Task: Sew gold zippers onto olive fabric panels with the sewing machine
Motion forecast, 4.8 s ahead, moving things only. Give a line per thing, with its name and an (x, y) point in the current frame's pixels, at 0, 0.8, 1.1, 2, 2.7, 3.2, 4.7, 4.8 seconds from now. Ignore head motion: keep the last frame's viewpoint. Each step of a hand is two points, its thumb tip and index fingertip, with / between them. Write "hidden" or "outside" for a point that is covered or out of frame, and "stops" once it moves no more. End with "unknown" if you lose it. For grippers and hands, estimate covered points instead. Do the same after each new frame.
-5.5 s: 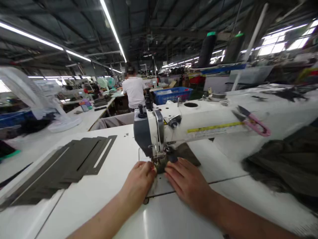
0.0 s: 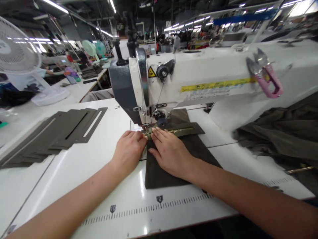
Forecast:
olive fabric panel with gold zipper and sewn-on facing: (178, 149) (174, 148) (174, 147) (172, 147) (164, 159) (155, 185) (173, 164) (175, 165)
left hand: (145, 143)/(146, 142) (144, 138)/(143, 142) (143, 138)/(144, 142) (142, 137)/(143, 140) (137, 145)/(142, 146) (141, 151)/(148, 150) (141, 156)/(150, 150) (143, 156)/(150, 151)
right hand: (151, 148)/(150, 134) (153, 138)/(149, 138) (155, 138)/(149, 138) (151, 134)/(148, 136) (183, 152)/(173, 142) (158, 156)/(168, 173) (164, 129)/(163, 130) unknown

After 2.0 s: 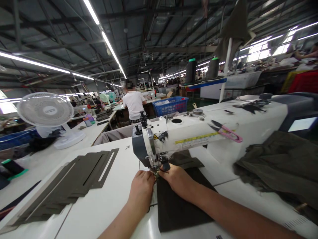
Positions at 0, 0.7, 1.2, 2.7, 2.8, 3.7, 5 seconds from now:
olive fabric panel with gold zipper and sewn-on facing: (182, 187) (177, 201) (171, 230) (186, 208) (188, 209) (187, 206) (185, 204)
left hand: (153, 177)/(155, 181) (151, 187)/(155, 188) (156, 193)/(161, 192) (155, 199)/(162, 192) (157, 199)/(163, 193) (157, 199)/(162, 195) (157, 188)/(161, 184)
right hand: (161, 174)/(159, 176) (193, 193)/(182, 182) (170, 197)/(180, 214) (172, 168)/(172, 169) unknown

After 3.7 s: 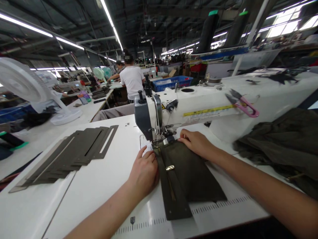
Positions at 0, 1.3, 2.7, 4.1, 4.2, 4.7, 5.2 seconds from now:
olive fabric panel with gold zipper and sewn-on facing: (185, 175) (183, 174) (178, 157) (182, 172) (180, 168) (186, 172) (185, 169)
left hand: (157, 169)/(161, 166) (157, 160)/(161, 157) (155, 165)/(160, 164) (165, 191)/(170, 181) (166, 191)/(170, 180) (158, 203)/(171, 188) (159, 175)/(164, 167)
right hand: (179, 139)/(181, 140) (164, 156)/(159, 149) (206, 170)/(195, 171) (178, 154)/(179, 148) (171, 190)/(170, 168) (177, 198)/(165, 192) (173, 199)/(162, 190)

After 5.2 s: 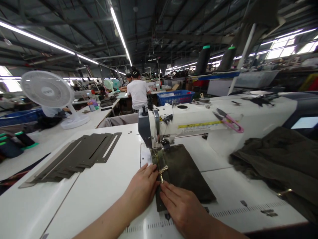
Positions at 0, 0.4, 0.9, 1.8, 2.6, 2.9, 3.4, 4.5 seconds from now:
olive fabric panel with gold zipper and sewn-on facing: (181, 176) (178, 167) (175, 159) (172, 161) (174, 159) (172, 155) (173, 155) (171, 150)
left hand: (156, 180)/(162, 173) (155, 174)/(161, 171) (155, 165)/(160, 164) (157, 170)/(159, 166) (154, 165)/(159, 164) (154, 167)/(158, 167) (155, 168)/(159, 170) (154, 160)/(154, 164)
right hand: (168, 202)/(158, 194) (166, 187)/(157, 183) (161, 175)/(156, 173) (161, 151)/(163, 154) (160, 178)/(158, 161) (161, 173)/(158, 160) (164, 167)/(158, 162) (161, 158)/(158, 160)

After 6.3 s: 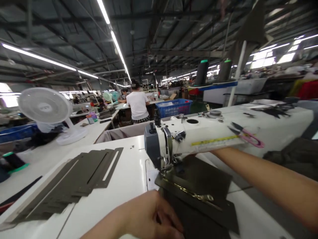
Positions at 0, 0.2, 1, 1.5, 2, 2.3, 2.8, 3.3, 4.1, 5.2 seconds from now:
olive fabric panel with gold zipper and sewn-on facing: (196, 196) (194, 198) (205, 202) (200, 196) (201, 198) (199, 193) (197, 193) (198, 192) (222, 224) hidden
left hand: (182, 233)/(187, 230) outside/(221, 224) (169, 198)/(172, 193) (164, 187)/(167, 191) (164, 188)/(168, 188) (164, 185)/(168, 188) (163, 183)/(167, 187) (163, 182)/(167, 185) (181, 229)/(177, 204) unknown

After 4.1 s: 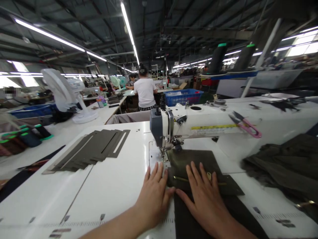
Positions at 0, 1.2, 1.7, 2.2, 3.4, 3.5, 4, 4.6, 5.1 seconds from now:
slotted olive facing strip: (119, 143) hidden hidden (133, 163) (134, 171) stops
olive fabric panel with gold zipper: hidden outside outside (307, 179) (194, 211) (194, 212) (201, 198) (203, 193) (199, 189)
right hand: (179, 189)/(188, 168) outside/(242, 234) outside (289, 175)/(314, 190) (202, 189)/(206, 185) (202, 189)/(206, 189) (218, 180)/(224, 187) (198, 157)/(200, 160) (180, 181)/(174, 165)

